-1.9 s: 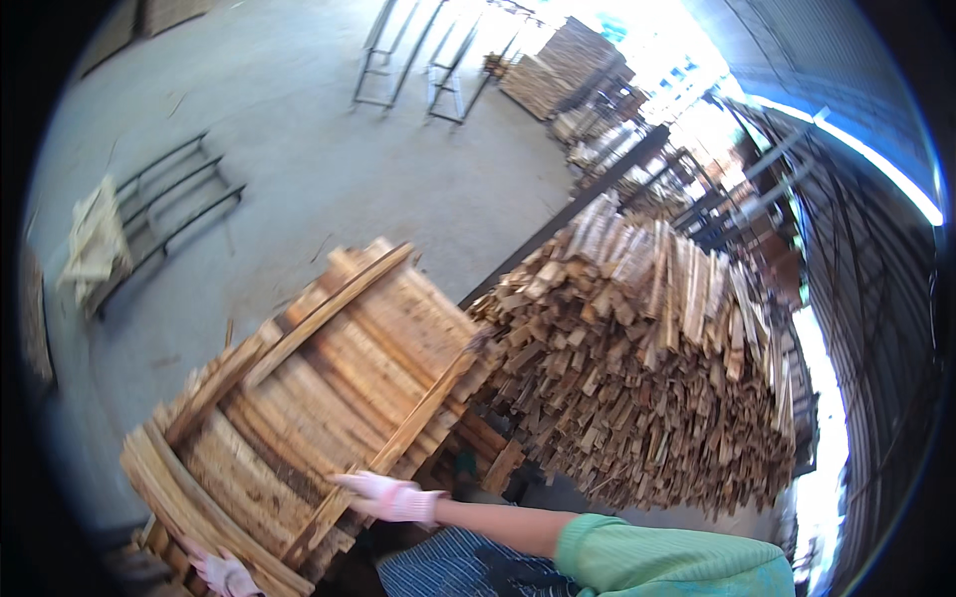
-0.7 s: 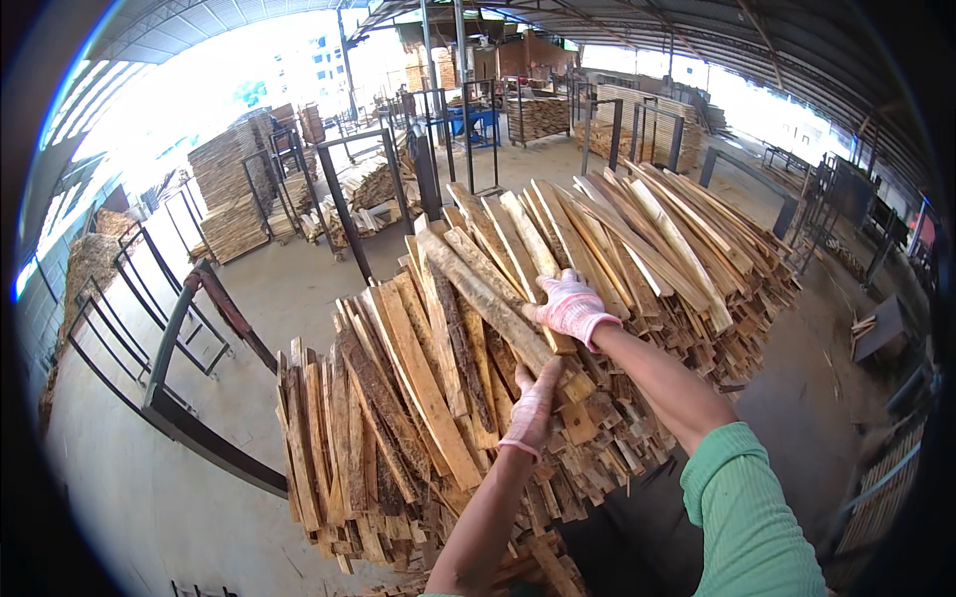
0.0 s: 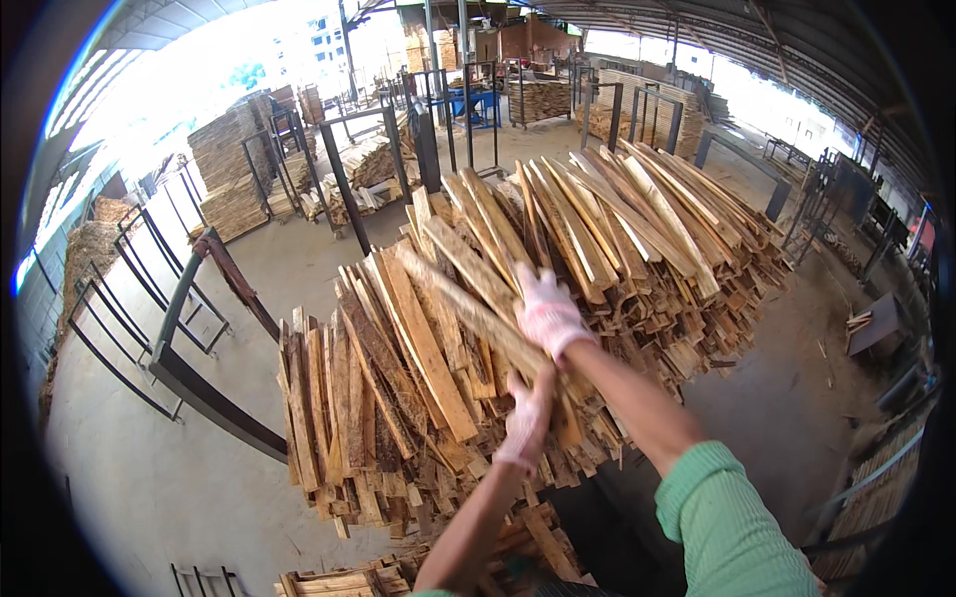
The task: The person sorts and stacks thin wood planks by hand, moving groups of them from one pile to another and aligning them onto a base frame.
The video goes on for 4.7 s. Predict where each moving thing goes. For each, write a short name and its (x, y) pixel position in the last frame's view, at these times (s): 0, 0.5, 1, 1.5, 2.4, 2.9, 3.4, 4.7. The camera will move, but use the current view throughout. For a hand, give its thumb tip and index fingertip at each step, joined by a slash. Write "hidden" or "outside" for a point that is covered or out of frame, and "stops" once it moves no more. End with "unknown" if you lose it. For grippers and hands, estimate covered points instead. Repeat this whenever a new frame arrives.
bundle of mixed wood planks: (496, 298) (481, 356) (483, 442) (387, 480) outside hidden hidden hidden
left hand: (554, 368)/(509, 378) (493, 427)/(506, 427) (479, 482)/(477, 474) (444, 566)/(395, 530) outside outside outside unknown
right hand: (520, 305)/(526, 271) (552, 352)/(544, 361) (535, 446)/(523, 439) (466, 522)/(451, 489) outside outside outside outside

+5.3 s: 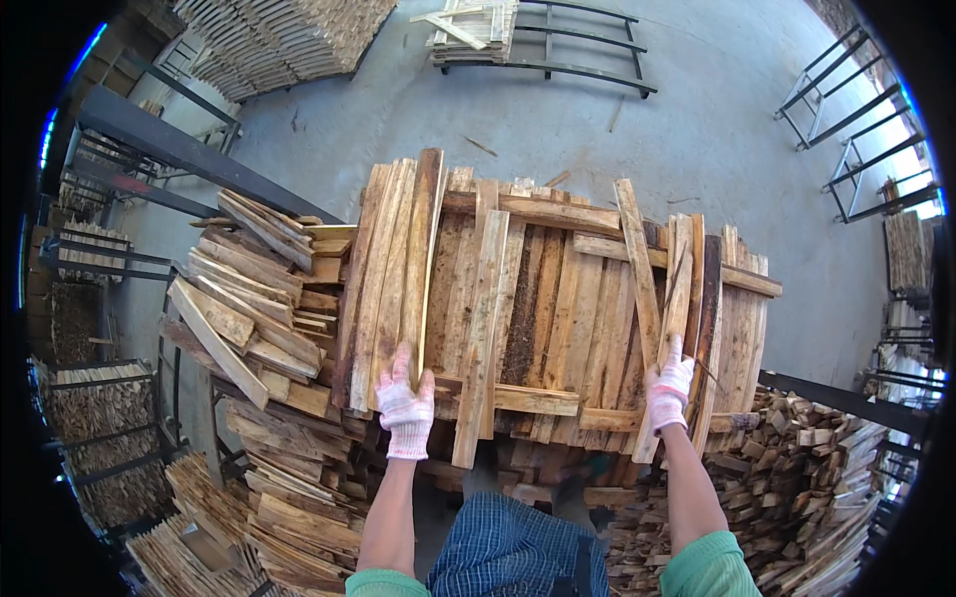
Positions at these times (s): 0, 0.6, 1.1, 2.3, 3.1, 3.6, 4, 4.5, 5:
mottled tan plank: (642, 284) (642, 284) (642, 284) (642, 284) (632, 301) (625, 312) (482, 299) (475, 301) (475, 301)
wide pale plank: (671, 331) (544, 312) (450, 293) (447, 302) stops
yellow-brown plank with dark end: (420, 276) (421, 284) (404, 289) stops
narrow whitish plank: (481, 336) (481, 336) (424, 322) (423, 303) stops
reddish-brown plank: (693, 321) (693, 321) (693, 321) (693, 321) (717, 327) (673, 329) (604, 317) (532, 316) (497, 310)
thin light wood slat: (736, 353) (699, 375) (699, 375) (694, 353) hidden hidden hidden hidden hidden
left hand: (422, 379)/(398, 349) (426, 359)/(413, 333) (351, 314)/(342, 299) (641, 344)/(590, 321) (632, 367)/(599, 326) (619, 381)/(606, 335) (491, 349)/(481, 307) (351, 311)/(329, 292) (339, 323)/(333, 307)
right hand: (656, 368)/(673, 334) (534, 357)/(555, 329) (426, 342)/(462, 316) (660, 371)/(690, 349) (690, 359)/(716, 330) (662, 360)/(675, 322) (593, 345)/(614, 294) (520, 309)/(559, 281) (568, 305)/(595, 269)

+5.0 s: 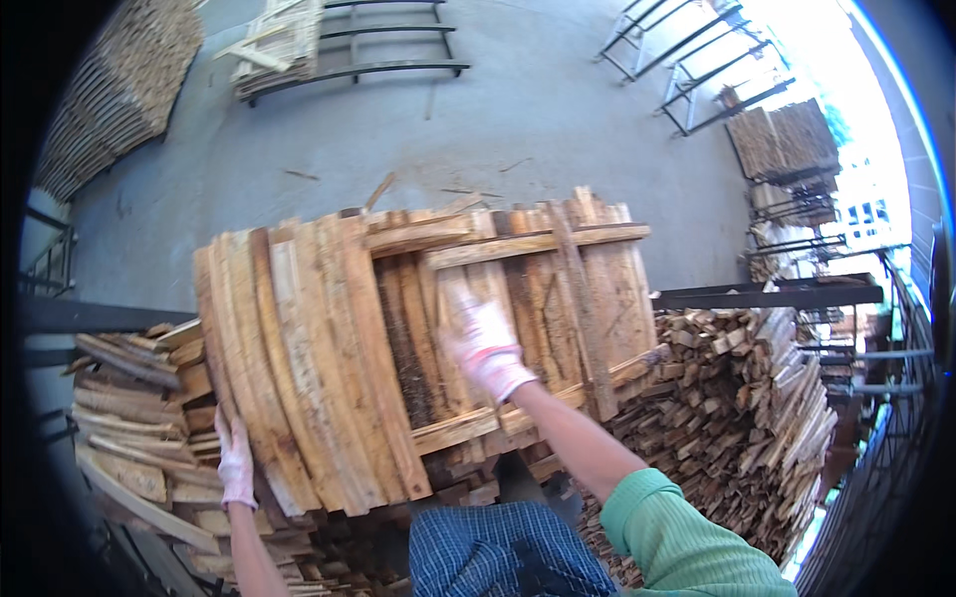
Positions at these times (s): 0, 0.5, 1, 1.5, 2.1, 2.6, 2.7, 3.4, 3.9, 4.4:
dark bark-covered plank: (584, 309) (521, 296) (401, 348) (431, 361) stops
short brown wood scrap: hidden hidden hidden hidden (829, 476) (827, 469) (842, 454) (845, 457) hidden hidden
left hand: (234, 425)/(221, 409) (229, 427)/(216, 411) (246, 411)/(216, 391) (456, 468)/(443, 434) (737, 463)/(739, 441) (766, 468)/(772, 439) (771, 463)/(778, 430) (769, 476)/(777, 432) (764, 457)/(763, 423) (762, 463)/(761, 430)
right hand: (449, 327)/(465, 282) (510, 337)/(527, 292) (424, 375)/(429, 335) (565, 392)/(555, 385) (813, 458)/(813, 470) (803, 465)/(805, 467) (816, 468)/(818, 466) (845, 459)/(839, 463) (801, 436)/(806, 442) (799, 432)/(805, 436)

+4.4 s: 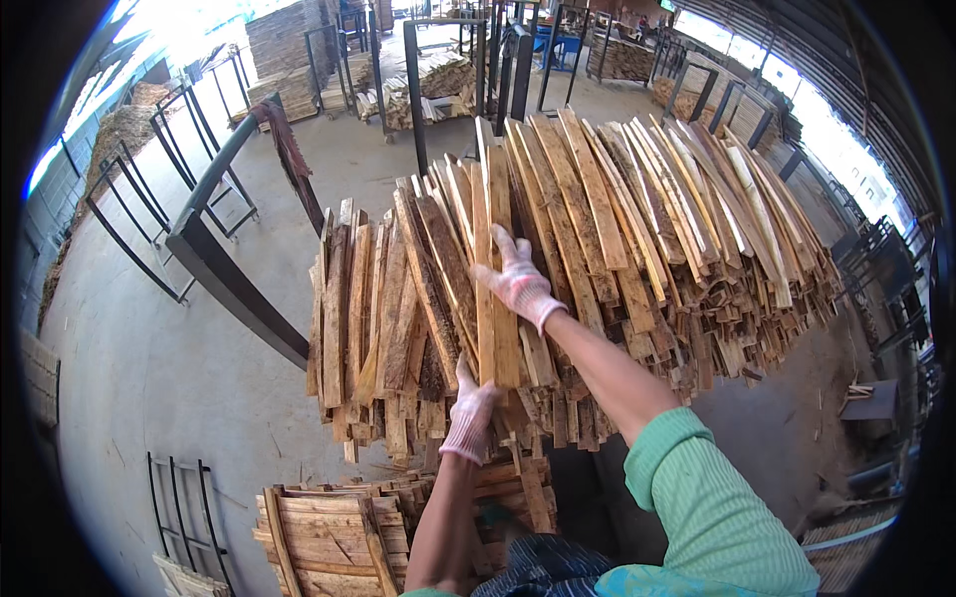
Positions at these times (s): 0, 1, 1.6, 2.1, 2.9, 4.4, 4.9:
bundle of pale and dark planks: (490, 284) (485, 440) (332, 563) (343, 572) (337, 560) hidden hidden
left hand: (507, 388)/(463, 360) (469, 489)/(440, 468) (367, 596)/(351, 587) outside (370, 578)/(350, 589) outside outside
right hand: (479, 274)/(502, 232) (538, 462)/(511, 446) (350, 577)/(348, 541) (343, 556)/(343, 534) (330, 541)/(315, 516) outside outside

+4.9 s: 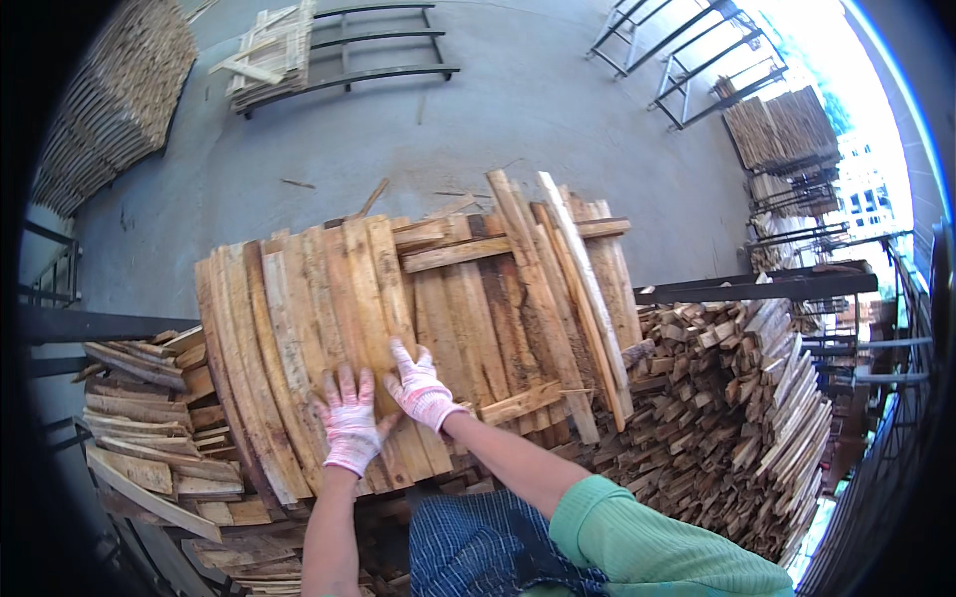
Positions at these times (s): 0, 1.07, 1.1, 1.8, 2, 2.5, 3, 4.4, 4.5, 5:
long grey-tan plank: (544, 306) (461, 308) (457, 313) (316, 378) stops
broad cream plank: (592, 284) (562, 297) (565, 297) (460, 300) (455, 298) (409, 327) (412, 346) stops
slim white plank: hidden hidden hidden hidden hidden hidden (569, 277) (487, 322) (455, 333) (443, 339)
left hand: (393, 421)/(360, 374) (476, 350)/(428, 346) (466, 351)/(418, 348) (373, 375)/(352, 344) (385, 378)/(369, 354) (397, 383)/(380, 356) stops
right hand: (388, 380)/(394, 339) (565, 364)/(595, 329) (564, 365)/(593, 329) (466, 339)/(475, 286) (454, 339)/(457, 286) (411, 384)/(420, 344) (577, 350)/(585, 315) (473, 361)/(491, 320) (441, 372)/(449, 332) (545, 321)/(553, 300)

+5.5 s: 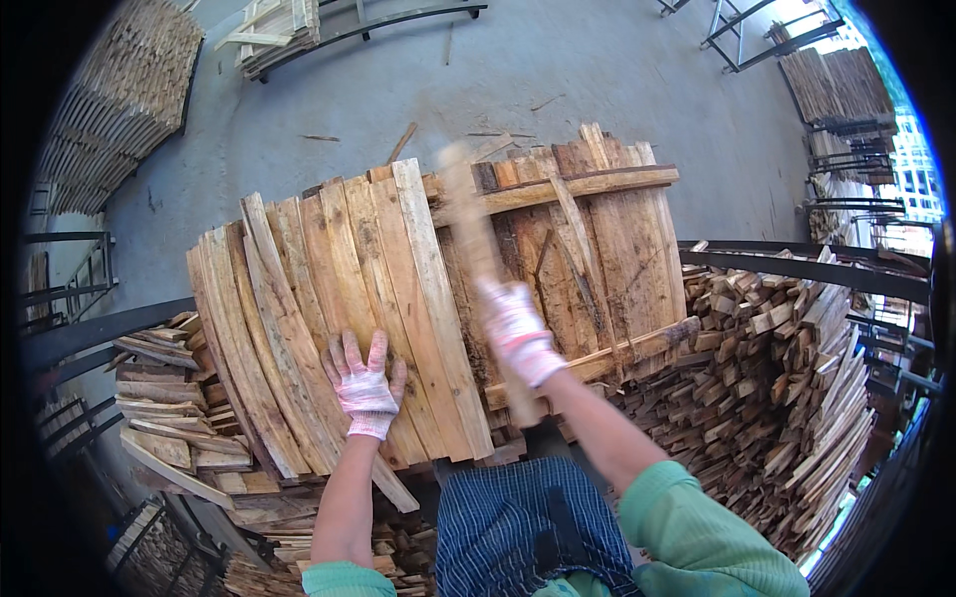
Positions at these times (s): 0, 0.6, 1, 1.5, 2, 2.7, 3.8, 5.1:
bundle of narrow wood planks: hidden hidden hidden hidden (855, 442) (844, 445) (824, 466) (606, 278)
slim pinkish-tan plank: (487, 284) (483, 308) stops
thin wood splinter: (580, 246) (585, 235) (735, 137) stops
left hand: (400, 362)/(382, 332) (398, 358)/(381, 328) (428, 363)/(421, 333) (541, 395)/(546, 353) (703, 413)/(709, 381) (781, 473)/(778, 447) (780, 482)/(765, 446) (596, 320)/(544, 310)
right hand: (484, 299)/(496, 287) (612, 289)/(618, 266) (638, 298)/(634, 274) (700, 316)/(694, 301) (804, 441)/(809, 435) (800, 468)/(809, 485) (775, 480)/(770, 480) (606, 312)/(629, 283)

